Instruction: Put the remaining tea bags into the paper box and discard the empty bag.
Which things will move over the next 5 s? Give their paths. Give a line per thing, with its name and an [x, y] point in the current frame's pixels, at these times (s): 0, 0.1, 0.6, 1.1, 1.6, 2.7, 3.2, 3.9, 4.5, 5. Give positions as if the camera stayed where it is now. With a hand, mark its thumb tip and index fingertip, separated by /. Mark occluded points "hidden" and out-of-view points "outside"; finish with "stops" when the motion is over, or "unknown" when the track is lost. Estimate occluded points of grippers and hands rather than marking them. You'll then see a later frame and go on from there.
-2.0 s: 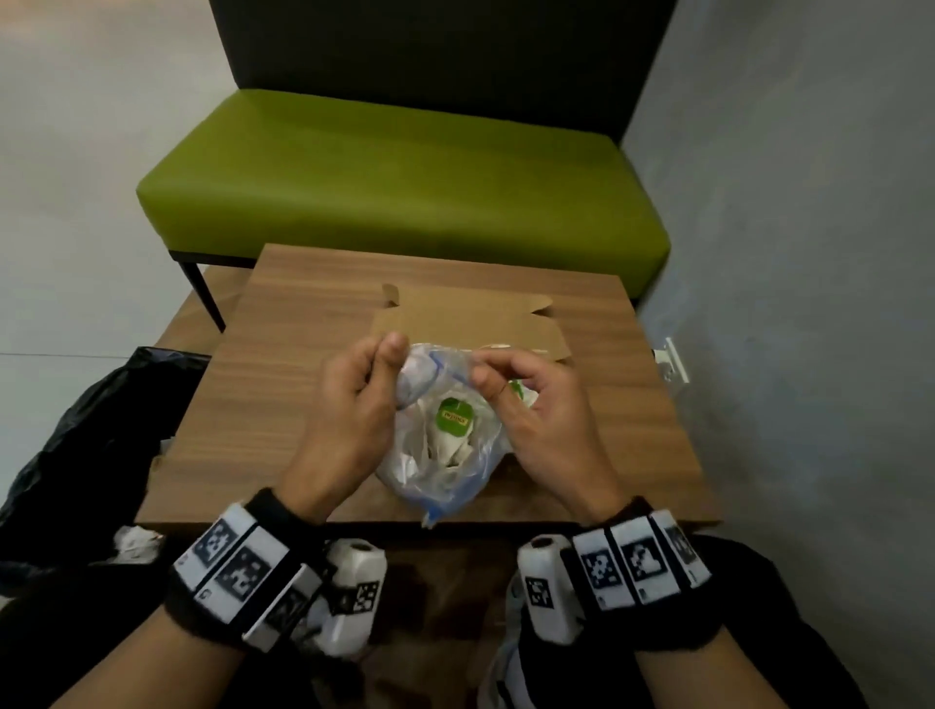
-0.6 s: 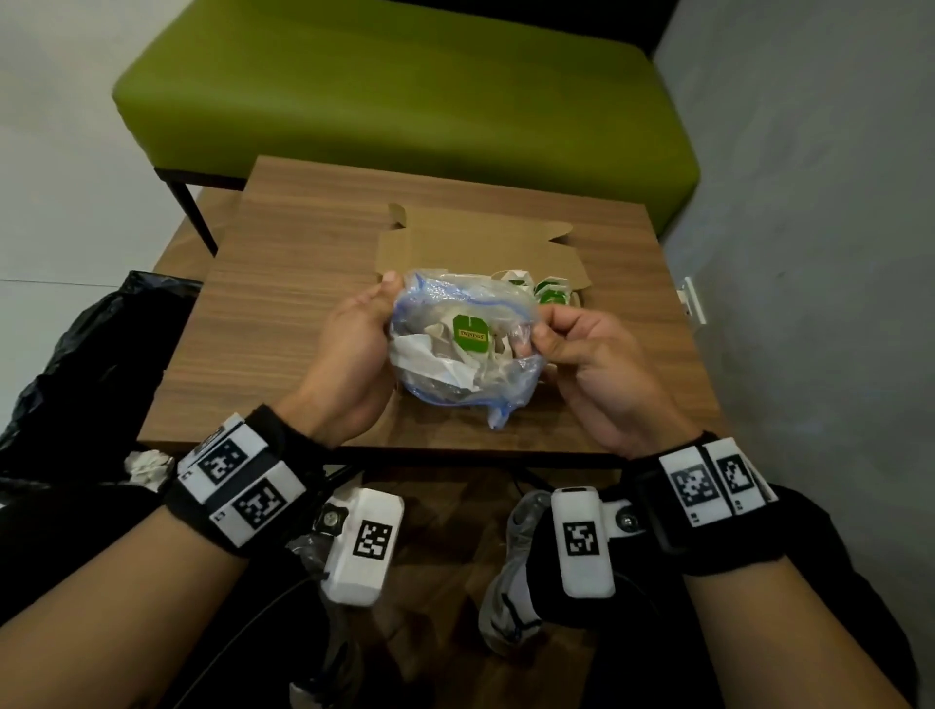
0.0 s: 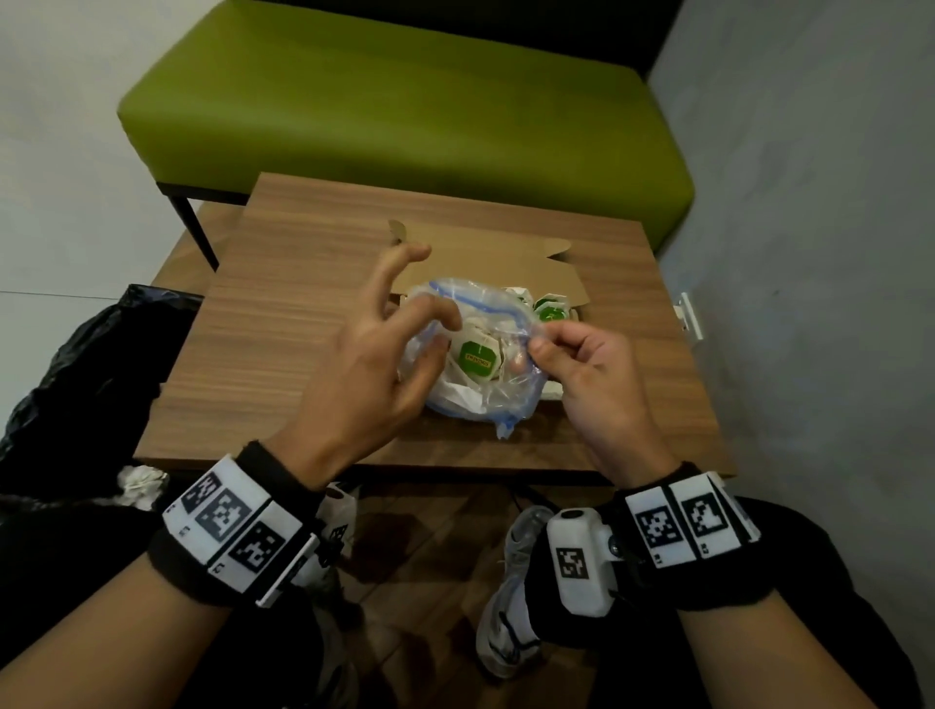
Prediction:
clear zip bag with blue seal: [475, 355] [473, 356] [480, 359] [472, 357] [450, 340] [358, 295] [428, 330] [445, 344] [433, 335] [347, 284]
green-tag tea bag: [476, 361] [477, 362] [485, 368] [477, 378] [567, 280] [561, 373] [559, 356] stops
orange-tag tea bag: hidden hidden hidden hidden hidden hidden hidden hidden [451, 338] [496, 300]
left hand: [448, 337]/[450, 322] [446, 341]/[464, 328] [460, 378]/[465, 312] [462, 381]/[467, 317] [431, 357]/[434, 291] [339, 303]/[341, 242] [408, 342]/[414, 278] [450, 374]/[458, 299] [437, 360]/[435, 284] [348, 287]/[318, 226]
right hand: [530, 340]/[515, 341] [532, 339]/[531, 320] [492, 365]/[484, 332] [484, 386]/[492, 367] [572, 294]/[584, 286] [567, 366]/[564, 340] [506, 324]/[498, 310] [434, 369]/[456, 332] [447, 345]/[457, 349] [491, 311]/[490, 326]

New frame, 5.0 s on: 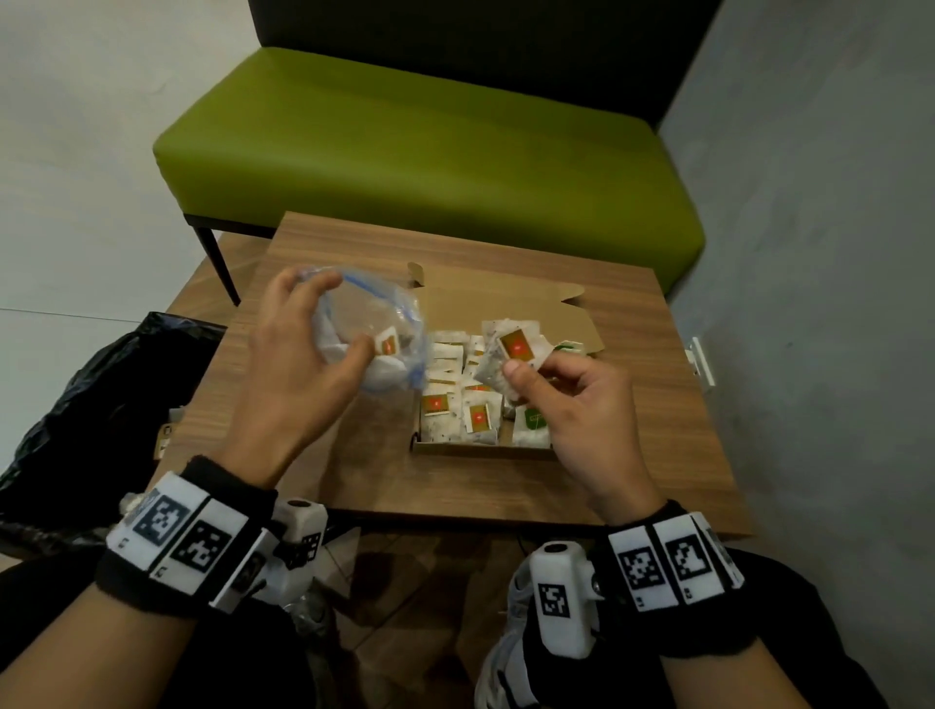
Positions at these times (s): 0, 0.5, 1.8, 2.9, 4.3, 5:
clear zip bag with blue seal: [368, 332] [336, 343] [320, 337] stops
orange-tag tea bag: [516, 355] [456, 459] [493, 393] [492, 414] hidden [487, 416]
orange-tag tea bag: [497, 365] [440, 455] [452, 390] [459, 449] [455, 414] [451, 414]
left hand: [370, 335]/[343, 275] [325, 331]/[297, 314] [463, 389]/[461, 392] [463, 448]/[468, 443] [436, 396]/[430, 363] [457, 401]/[454, 386]
right hand: [511, 366]/[509, 380] [456, 468]/[475, 484] [501, 389]/[506, 389] [495, 405]/[499, 404] [465, 403]/[465, 410] [504, 413]/[495, 404]

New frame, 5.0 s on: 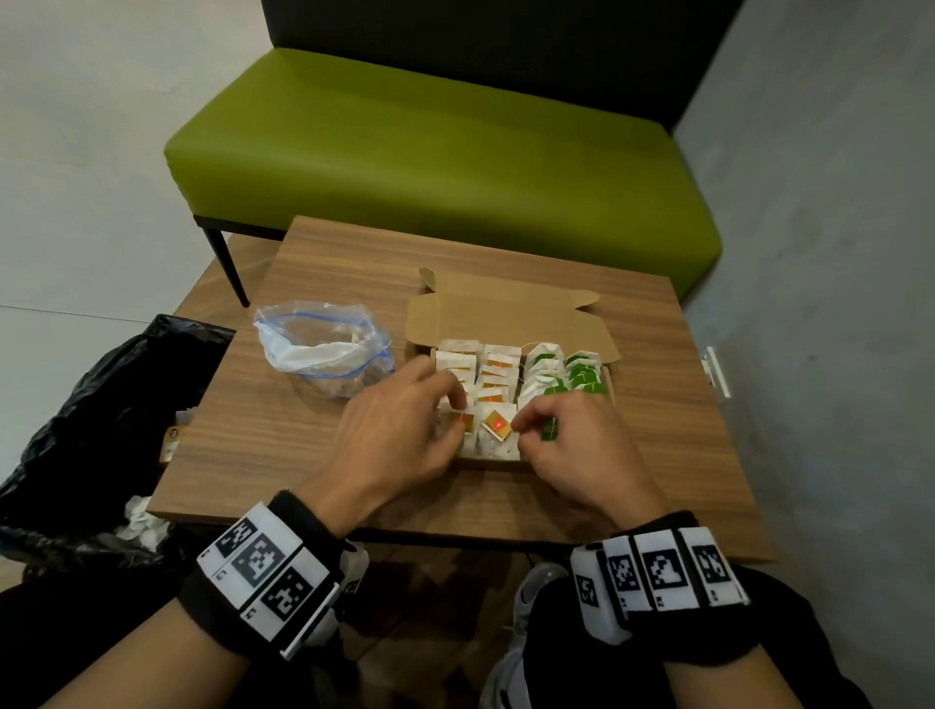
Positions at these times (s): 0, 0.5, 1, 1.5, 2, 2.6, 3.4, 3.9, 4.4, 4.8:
clear zip bag with blue seal: [326, 348] [326, 348] [326, 348] [351, 353] [368, 421] [353, 478] [426, 409] [425, 414] [426, 411] [404, 388]
left hand: [467, 417]/[464, 401] [485, 449]/[473, 449] [478, 449]/[469, 447] [338, 333]/[346, 311] [390, 383]/[380, 400] [363, 431]/[372, 413] [396, 418]/[414, 349] [410, 425]/[416, 353] [424, 430]/[426, 355] [402, 418]/[392, 325]
right hand: [516, 429]/[506, 420] [503, 473]/[479, 448] [499, 465]/[477, 439] [508, 433]/[488, 419] [397, 450]/[391, 387] [402, 438]/[401, 416] [470, 405]/[458, 366] [435, 411]/[452, 405] [422, 415]/[438, 414] [485, 380]/[481, 379]

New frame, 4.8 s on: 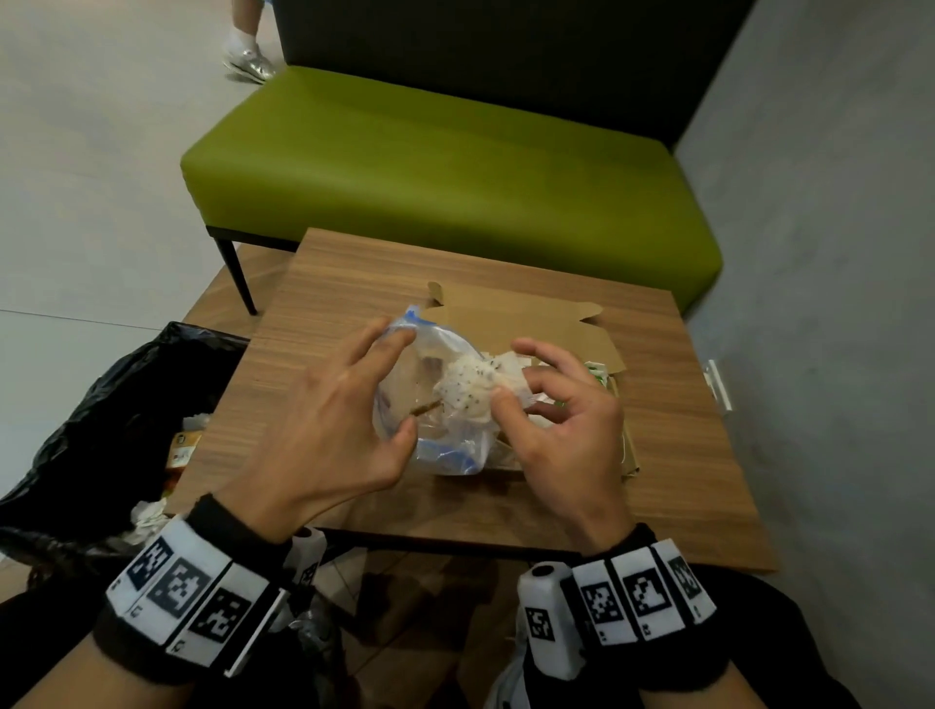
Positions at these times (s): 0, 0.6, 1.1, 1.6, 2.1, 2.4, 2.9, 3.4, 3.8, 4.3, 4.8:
clear zip bag with blue seal: [428, 395] [338, 344] [315, 363] stops
orange-tag tea bag: [505, 380] [532, 366] [480, 408] [502, 408] [512, 409] [482, 419] [461, 387] [416, 363] [472, 421] [484, 451] [480, 443]
orange-tag tea bag: [469, 387] [491, 356] [445, 411] [457, 406] [398, 431] [398, 434] stops
left hand: [417, 425]/[408, 335] [358, 368]/[299, 318] [405, 393]/[406, 331] [454, 421]/[470, 399] [423, 404]/[428, 365] [473, 406]/[478, 399] [451, 371]/[444, 381] [401, 343]/[408, 350] [462, 391]/[465, 416] [480, 425]/[482, 439] [468, 412]/[486, 432]
right hand: [499, 389]/[494, 388] [520, 372]/[516, 366] [468, 412]/[466, 423] [500, 404]/[498, 418] [512, 403]/[508, 386] [480, 420]/[480, 402] [418, 467]/[411, 458] [448, 468]/[443, 469] [483, 418]/[474, 399] [500, 406]/[500, 394] [495, 424]/[487, 412]

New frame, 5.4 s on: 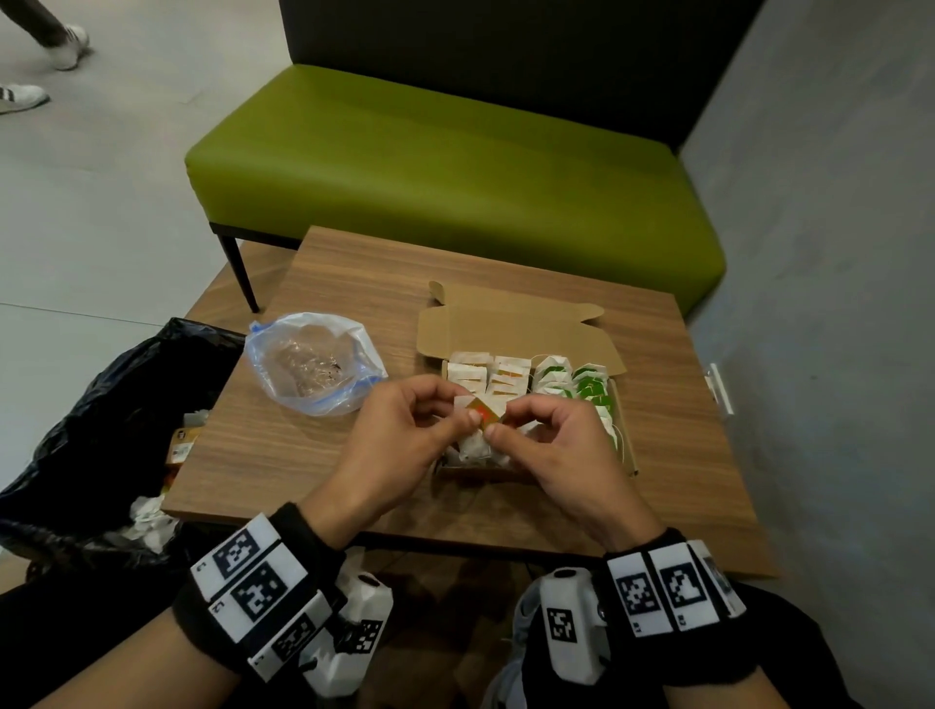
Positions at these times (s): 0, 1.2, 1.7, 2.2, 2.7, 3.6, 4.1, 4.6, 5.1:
orange-tag tea bag: [478, 430] [540, 409] [509, 439] [508, 440] [507, 437] [506, 446] stops
orange-tag tea bag: [396, 439] [396, 439] [396, 439] [396, 439] [398, 435] [485, 408] [485, 438] [470, 442] [472, 438]
left hand: [477, 416]/[478, 403] [478, 417]/[474, 389] [460, 420]/[457, 414] [402, 375]/[403, 386] [406, 433]/[375, 432] [482, 413]/[465, 407] [455, 422]/[443, 404] [444, 428]/[442, 404] [460, 432]/[463, 421]
right hand: [484, 430]/[489, 421] [545, 414]/[538, 402] [511, 443]/[518, 443] [518, 427]/[517, 423] [523, 413]/[529, 396] [493, 403]/[496, 412] [490, 427]/[490, 441] [469, 439]/[476, 426] [504, 406]/[503, 396]

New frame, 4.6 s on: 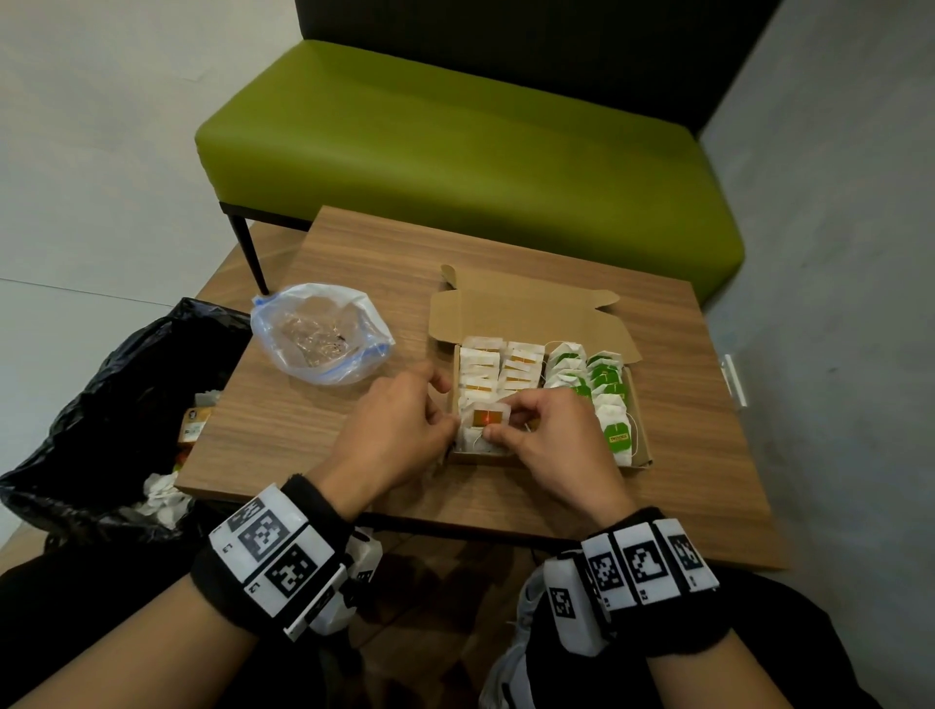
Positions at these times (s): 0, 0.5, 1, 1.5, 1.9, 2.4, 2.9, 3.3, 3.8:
clear zip bag with blue seal: [321, 333] [321, 333] [327, 329] [530, 365] [550, 359] [541, 362] [499, 383] [502, 379] [503, 372]
left hand: [457, 412]/[455, 389] [473, 417]/[477, 406] [360, 368]/[357, 359] [471, 387]/[479, 382] [472, 386]/[476, 372] [498, 383]/[466, 288] [496, 392]/[501, 326] [513, 399]/[519, 389] [512, 391]/[506, 353]
right hand: [482, 424]/[489, 411] [519, 392]/[517, 381] [579, 379]/[576, 372] [541, 368]/[583, 326] [600, 372]/[625, 356] [582, 349]/[591, 336] [502, 414]/[481, 367] [516, 393]/[526, 379] [529, 389]/[529, 375]

